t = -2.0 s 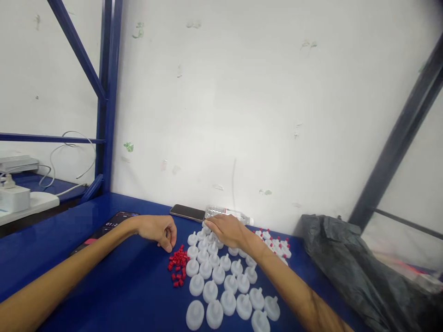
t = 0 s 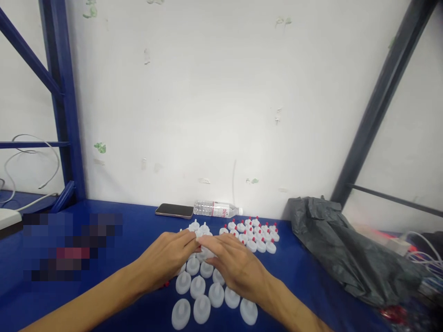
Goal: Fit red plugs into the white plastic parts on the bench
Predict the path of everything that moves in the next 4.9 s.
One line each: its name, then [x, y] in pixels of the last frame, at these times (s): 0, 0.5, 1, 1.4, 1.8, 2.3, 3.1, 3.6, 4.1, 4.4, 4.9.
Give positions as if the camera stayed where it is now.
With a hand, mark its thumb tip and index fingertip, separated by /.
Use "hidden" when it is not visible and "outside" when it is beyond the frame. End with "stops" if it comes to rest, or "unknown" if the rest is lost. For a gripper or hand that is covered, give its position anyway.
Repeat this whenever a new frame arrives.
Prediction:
white plastic nozzle cap: [206, 251] [206, 247] [205, 244] [263, 205] [265, 226] hidden hidden hidden hidden hidden hidden
white plastic nozzle cap: [180, 238] [180, 238] [180, 238] [180, 238] [180, 238] [180, 238] [180, 232] [210, 240] [214, 239] [223, 234] [222, 235]
right hand: [208, 258]/[193, 237] [211, 257]/[179, 253] [211, 252]/[182, 254] [260, 206]/[250, 201] [259, 213]/[263, 230] [260, 210]/[258, 218] [254, 210]/[251, 195] [212, 251]/[202, 225] [213, 248]/[204, 234] [220, 240]/[214, 228] [222, 237]/[215, 228]

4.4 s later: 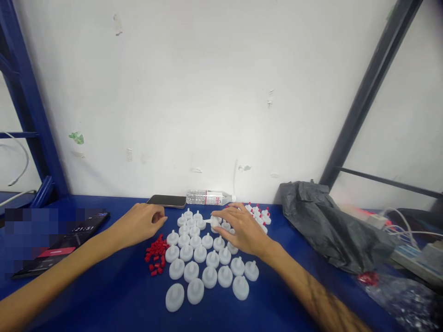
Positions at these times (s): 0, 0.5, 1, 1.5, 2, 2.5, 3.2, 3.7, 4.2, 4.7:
white plastic nozzle cap: [215, 221] [214, 222] [214, 223] [214, 224] [204, 235] [206, 238] [207, 238] [207, 238] [207, 229] [248, 205]
small red plug: hidden hidden [162, 232] [169, 221] [195, 236] [196, 235] [195, 236] [214, 221] [229, 210] [240, 201]
left hand: [164, 217]/[157, 227] [162, 236]/[156, 239] [163, 234]/[158, 235] [167, 221]/[166, 227] [196, 235]/[198, 235] [197, 232]/[195, 239] [190, 236]/[194, 250] [189, 234]/[188, 252] [194, 227]/[193, 243] [173, 213]/[176, 218]
right hand: [213, 227]/[206, 216] [214, 224]/[207, 216] [211, 226]/[208, 217] [213, 227]/[205, 220] [207, 238]/[197, 229] [207, 241]/[193, 235] [206, 240]/[198, 234] [207, 241]/[196, 232] [206, 235]/[191, 225] [239, 203]/[238, 204]

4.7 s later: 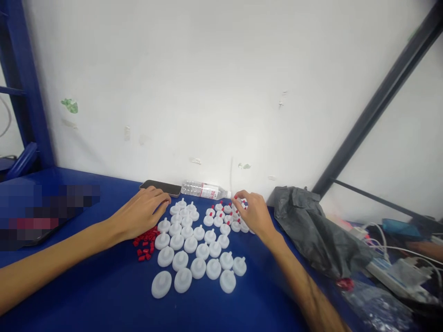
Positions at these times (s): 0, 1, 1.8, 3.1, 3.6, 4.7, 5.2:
white plastic nozzle cap: [243, 203] [235, 212] hidden hidden hidden hidden hidden
white plastic nozzle cap: [174, 210] [174, 210] [174, 209] [205, 218] [204, 220] [199, 229] [196, 233]
small red plug: hidden hidden hidden hidden [152, 223] [187, 224] [201, 213]
left hand: [168, 201]/[169, 206] [168, 205]/[169, 211] [166, 208]/[178, 205] [162, 217]/[153, 221] [159, 225]/[150, 228] [186, 221]/[186, 226] [185, 224]/[181, 238]
right hand: [234, 199]/[233, 200] [230, 208]/[224, 210] [231, 207]/[226, 214] [201, 222]/[201, 215] [200, 226]/[200, 221] [193, 235]/[193, 227] [193, 235]/[187, 232]

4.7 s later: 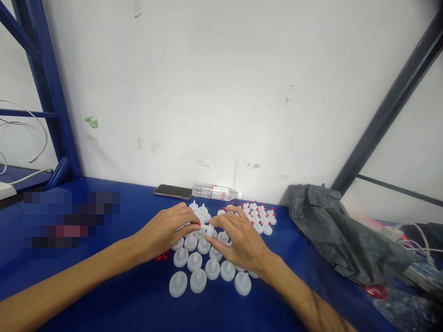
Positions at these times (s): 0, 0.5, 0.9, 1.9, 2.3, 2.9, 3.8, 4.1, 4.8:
white plastic nozzle cap: [210, 231] [208, 234] [230, 209] [233, 227] [230, 230] hidden hidden hidden hidden
small red plug: [199, 226] [212, 214] [222, 205] [228, 223] [229, 224] hidden hidden hidden hidden
white plastic nozzle cap: [194, 207] [194, 207] [194, 207] [194, 207] [193, 207] [174, 208] [216, 221] [214, 223] [212, 225]
left hand: [198, 223]/[199, 228] [197, 225]/[194, 239] [183, 204]/[186, 210] [178, 207]/[176, 212] [187, 208]/[196, 201] [175, 203]/[180, 206] [178, 219]/[179, 222] [163, 233]/[163, 230] [166, 234]/[164, 232]
right hand: [205, 236]/[205, 228] [205, 237]/[199, 233] [228, 210]/[220, 205] [226, 226]/[226, 227] [226, 228]/[227, 227] [225, 218]/[227, 225] [211, 225]/[210, 215] [210, 227]/[209, 218] [210, 230]/[208, 220]

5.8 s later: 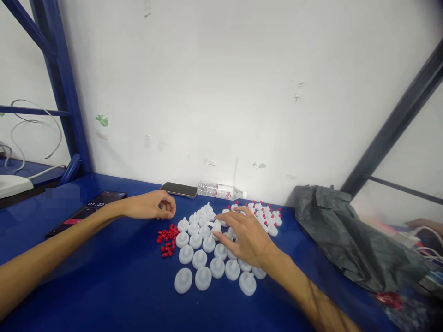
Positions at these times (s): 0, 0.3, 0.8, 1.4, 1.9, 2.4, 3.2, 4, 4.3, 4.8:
white plastic nozzle cap: [216, 226] [216, 228] [217, 227] [217, 230] [217, 230] [271, 196] [283, 231] stops
small red plug: [171, 215] [196, 214] [205, 221] hidden hidden [265, 192] [277, 224] [286, 226] stops
small red plug: hidden hidden hidden hidden hidden hidden hidden [175, 216] [182, 206] [203, 216]
left hand: [178, 220]/[170, 220] [202, 219]/[195, 217] [205, 221]/[204, 224] [202, 224]/[195, 238] [205, 223]/[193, 239] [179, 198]/[178, 207] [175, 229]/[173, 227] [181, 221]/[174, 218] [187, 209]/[182, 209] [203, 216]/[202, 220]
right hand: [214, 231]/[212, 221] [212, 233]/[211, 224] [211, 234]/[208, 221] [209, 238]/[202, 219] [212, 235]/[203, 220] [267, 198]/[264, 193] [282, 221]/[288, 227] [219, 218]/[210, 214] [213, 216]/[206, 215] [210, 227]/[206, 231]

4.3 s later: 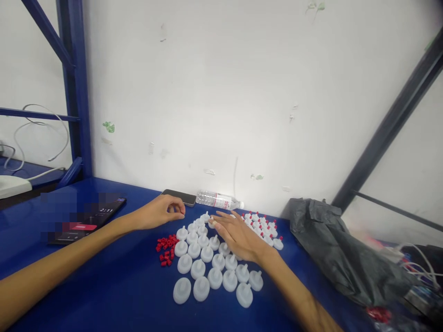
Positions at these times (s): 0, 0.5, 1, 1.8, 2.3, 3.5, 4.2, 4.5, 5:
white plastic nozzle cap: [211, 223] [211, 234] [206, 234] [262, 204] [259, 215] [255, 217] hidden hidden hidden
small red plug: [183, 215] [203, 226] [231, 211] [261, 195] hidden hidden hidden hidden hidden
small red plug: hidden hidden hidden hidden hidden hidden hidden [182, 210] [199, 216]
left hand: [188, 218]/[182, 218] [203, 226]/[202, 229] [197, 223]/[199, 230] [183, 213]/[185, 217] [179, 220]/[177, 226] [174, 237]/[168, 236] [179, 238]/[171, 237] [189, 213]/[181, 216] [203, 219]/[197, 219]
right hand: [213, 225]/[205, 224] [209, 237]/[206, 240] [209, 238]/[203, 247] [262, 206]/[253, 197] [260, 209]/[257, 219] [258, 207]/[250, 213] [204, 216]/[198, 222] [207, 214]/[201, 214] [202, 227]/[197, 225]

